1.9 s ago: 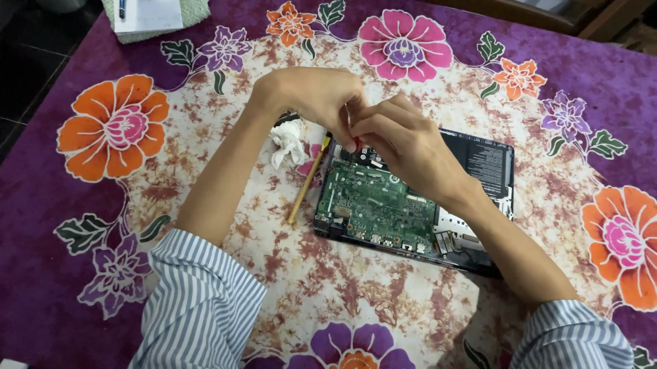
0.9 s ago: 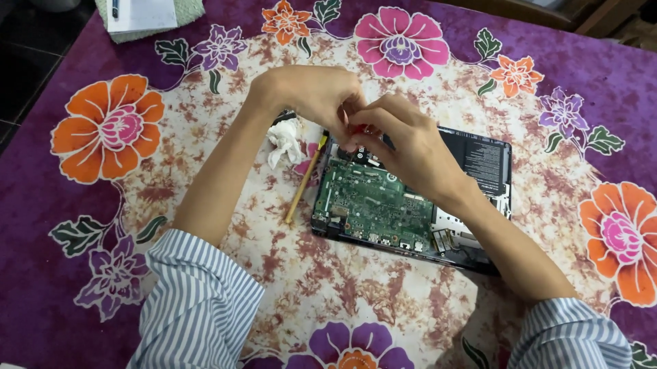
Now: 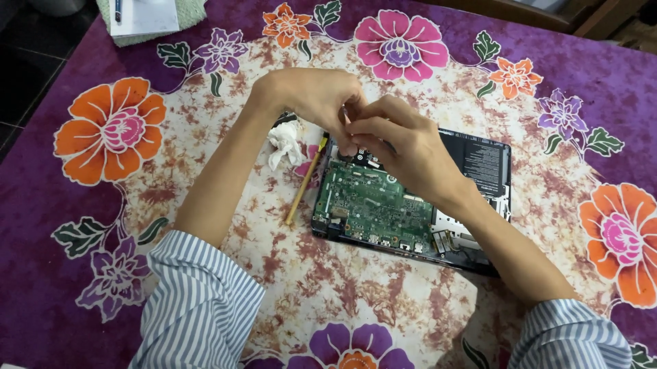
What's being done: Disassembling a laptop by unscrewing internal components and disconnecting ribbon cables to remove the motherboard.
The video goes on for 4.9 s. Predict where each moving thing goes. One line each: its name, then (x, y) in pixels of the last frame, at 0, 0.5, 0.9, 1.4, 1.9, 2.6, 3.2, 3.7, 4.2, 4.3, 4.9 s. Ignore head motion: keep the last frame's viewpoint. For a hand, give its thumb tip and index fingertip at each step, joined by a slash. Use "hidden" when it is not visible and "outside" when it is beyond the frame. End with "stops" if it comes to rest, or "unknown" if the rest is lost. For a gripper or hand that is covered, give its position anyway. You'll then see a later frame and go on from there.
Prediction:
left hand: (351, 157)/(362, 144) (356, 154)/(356, 144) (356, 160)/(361, 148) (355, 157)/(343, 126) (350, 156)/(344, 132) (350, 154)/(338, 135) (356, 159)/(342, 131) (349, 153)/(362, 143) stops
right hand: (356, 140)/(351, 130) (356, 136)/(357, 124) (357, 138)/(362, 122) (358, 129)/(352, 126) (354, 129)/(348, 125) (356, 129)/(348, 131) (355, 131)/(347, 128) (360, 130)/(348, 128) (353, 139)/(346, 131) (352, 138)/(345, 134) (353, 137)/(351, 127)

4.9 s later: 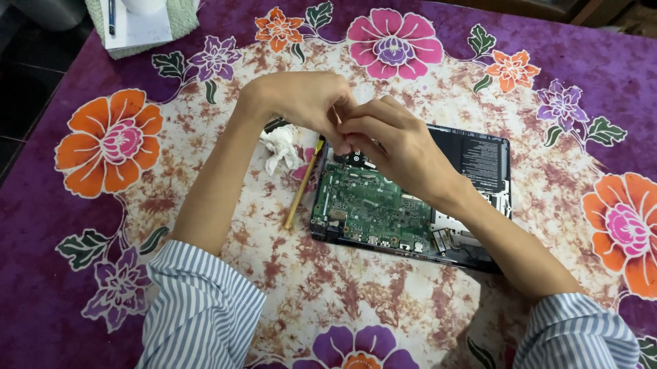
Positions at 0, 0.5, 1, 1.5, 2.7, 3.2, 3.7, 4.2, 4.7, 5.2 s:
red-handled screwdriver: (347, 136) (351, 134) (350, 137) (352, 139) (351, 136) (353, 136) (382, 119) (393, 111) (418, 97) (426, 91)
left hand: (343, 157)/(355, 147) (347, 158)/(349, 148) (344, 157)/(355, 145) (345, 156)/(359, 146) (344, 156)/(345, 148) (348, 159)/(347, 145) (355, 149)/(373, 128) (362, 142)/(365, 137) (406, 102)/(412, 81) (413, 102)/(426, 78)
right hand: (345, 140)/(343, 130) (350, 135)/(346, 128) (350, 135)/(345, 128) (350, 135)/(345, 130) (348, 139)/(344, 130) (346, 144)/(342, 129) (385, 115)/(379, 106) (397, 96)/(408, 91) (421, 76)/(439, 72) (433, 67)/(451, 68)

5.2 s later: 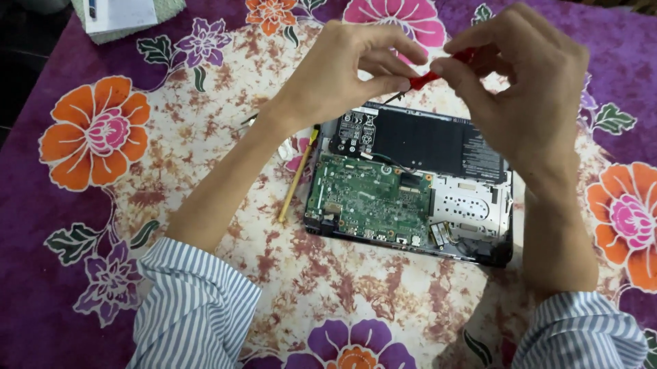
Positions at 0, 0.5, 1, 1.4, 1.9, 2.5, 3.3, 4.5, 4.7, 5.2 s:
red-handled screwdriver: (426, 78) (425, 99) (377, 192) (359, 206) (355, 213) (354, 211) (351, 210) (357, 208) stops
left hand: (412, 90)/(426, 63) (409, 116)/(429, 83) (366, 192)/(387, 183) (359, 208)/(359, 206) (351, 211)/(351, 209) (351, 212)/(353, 206) (351, 217)/(360, 207) (370, 236)/(357, 206) (379, 229)/(373, 203) (360, 225)/(355, 204)
right hand: (434, 51)/(453, 52) (420, 83)/(446, 81) (381, 200)/(383, 191) (359, 221)/(353, 208) (363, 218)/(351, 213) (369, 219)/(353, 215) (377, 203)/(349, 213) (350, 209)/(343, 203) (357, 204)/(348, 206) (357, 209)/(350, 205)

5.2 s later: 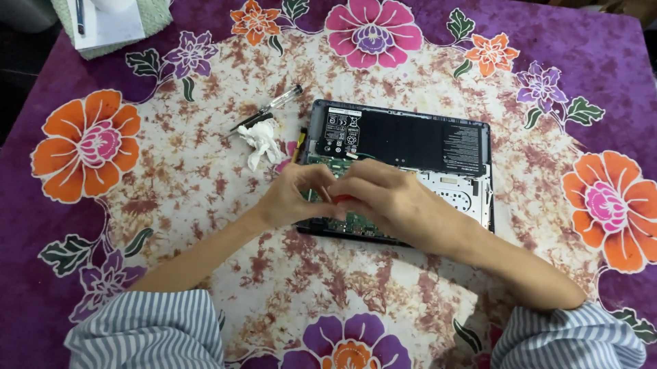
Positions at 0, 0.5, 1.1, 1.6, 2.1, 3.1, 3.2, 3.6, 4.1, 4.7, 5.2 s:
red-handled screwdriver: (342, 200) (338, 195) (332, 208) (333, 213) (331, 218) (331, 216) (335, 209) stops
left hand: (345, 219)/(339, 200) (346, 213)/(334, 195) (344, 212)/(342, 200) (348, 215)/(345, 206) (338, 219)/(347, 213) (343, 218)/(348, 216) (343, 215)/(344, 214) stops
right hand: (338, 202)/(331, 198) (331, 203)/(320, 193) (333, 209)/(326, 206) (335, 209)/(325, 211) (327, 221)/(315, 221) (335, 210)/(319, 211) (332, 213)/(323, 204) (332, 208)/(319, 205) (336, 211)/(326, 205) (335, 208)/(326, 203) (336, 210)/(322, 206)

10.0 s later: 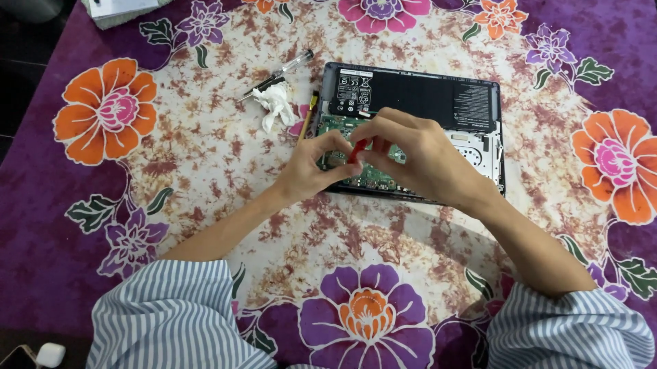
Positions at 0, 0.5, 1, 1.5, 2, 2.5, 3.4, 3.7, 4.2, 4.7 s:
red-handled screwdriver: (357, 151) (358, 153) (356, 149) (354, 151) (361, 148) (367, 147) (387, 134) (384, 138) (412, 151) (412, 155)
left hand: (360, 171)/(356, 158) (361, 170)/(362, 158) (359, 168)/(351, 157) (360, 169)/(353, 158) (363, 168)/(361, 158) (359, 163)/(365, 150) (354, 155)/(355, 151) (358, 153)/(360, 147) (361, 160)/(366, 148) (364, 163)/(368, 153)
right hand: (365, 154)/(353, 141) (368, 146)/(352, 143) (360, 160)/(365, 151) (351, 157)/(343, 143) (355, 155)/(346, 143) (367, 152)/(358, 142) (388, 124)/(400, 116) (382, 133)/(390, 126) (401, 160)/(408, 151) (402, 166)/(410, 163)

